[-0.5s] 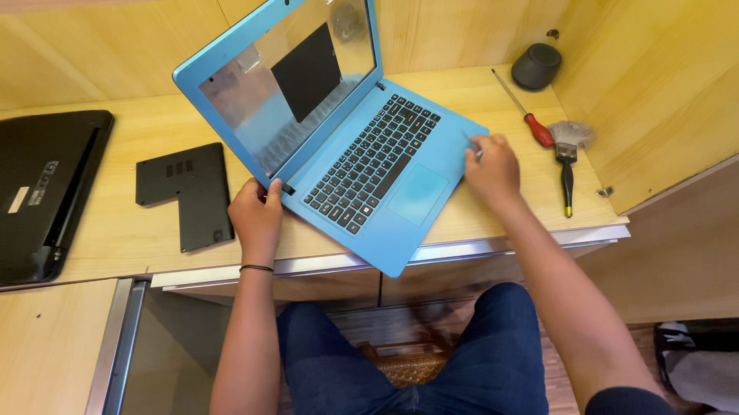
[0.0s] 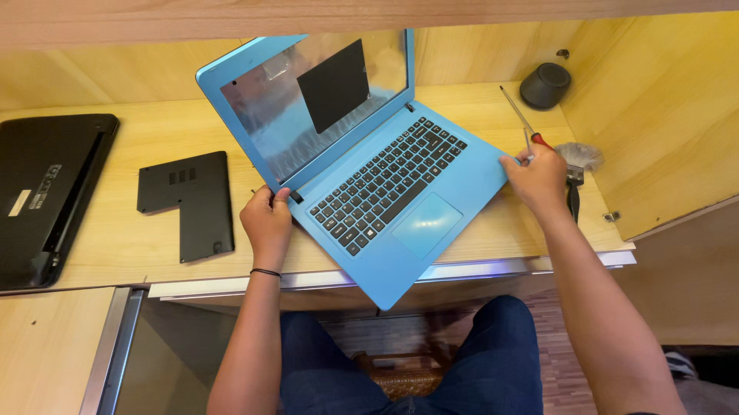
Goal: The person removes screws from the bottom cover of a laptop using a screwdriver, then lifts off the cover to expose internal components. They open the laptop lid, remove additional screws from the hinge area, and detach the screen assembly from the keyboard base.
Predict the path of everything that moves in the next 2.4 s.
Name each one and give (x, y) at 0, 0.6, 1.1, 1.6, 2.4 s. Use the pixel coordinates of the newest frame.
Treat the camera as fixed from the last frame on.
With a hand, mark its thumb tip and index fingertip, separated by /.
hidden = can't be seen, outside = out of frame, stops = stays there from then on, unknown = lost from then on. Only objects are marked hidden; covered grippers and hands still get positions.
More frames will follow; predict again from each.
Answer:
blue laptop: (356, 156) (382, 183) (414, 188) (413, 190) (396, 189)
small blue-handled screwdriver: (529, 150) (552, 268) (547, 237) (491, 248) (488, 249)
left hand: (284, 189)/(283, 199) (378, 246)/(359, 193) (478, 287)/(482, 277) (457, 310)/(463, 291) (464, 301)/(463, 294)
right hand: (504, 159)/(516, 160) (515, 271)/(516, 280) (519, 244)/(513, 227) (461, 257)/(462, 251) (458, 257)/(461, 248)

